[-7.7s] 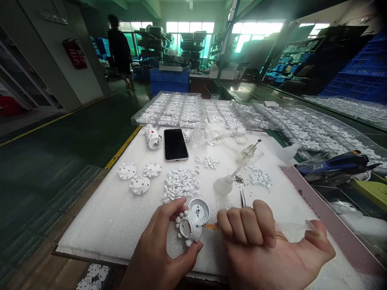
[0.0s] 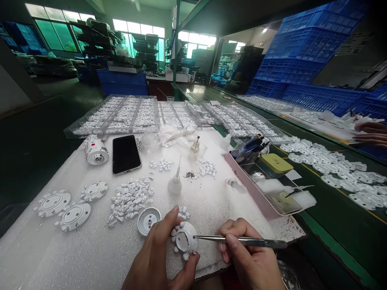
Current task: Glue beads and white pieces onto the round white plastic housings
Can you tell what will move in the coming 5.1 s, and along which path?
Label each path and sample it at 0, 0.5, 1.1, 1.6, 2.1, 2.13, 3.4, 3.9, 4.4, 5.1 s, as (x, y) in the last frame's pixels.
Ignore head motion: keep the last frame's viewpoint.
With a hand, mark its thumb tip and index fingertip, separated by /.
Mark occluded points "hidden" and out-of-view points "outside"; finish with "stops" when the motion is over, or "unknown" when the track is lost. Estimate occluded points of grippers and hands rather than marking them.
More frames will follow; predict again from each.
metal tweezers: (242, 241) (242, 241) (242, 240) (249, 236) (241, 243) stops
right hand: (224, 231)/(224, 242) (226, 231)/(224, 244) (226, 232)/(224, 242) (244, 227)/(240, 232) (225, 236)/(225, 243) (225, 235)/(225, 244) (223, 234)/(223, 241) (224, 233)/(224, 242) (226, 232)/(225, 239) (223, 234)/(224, 241)

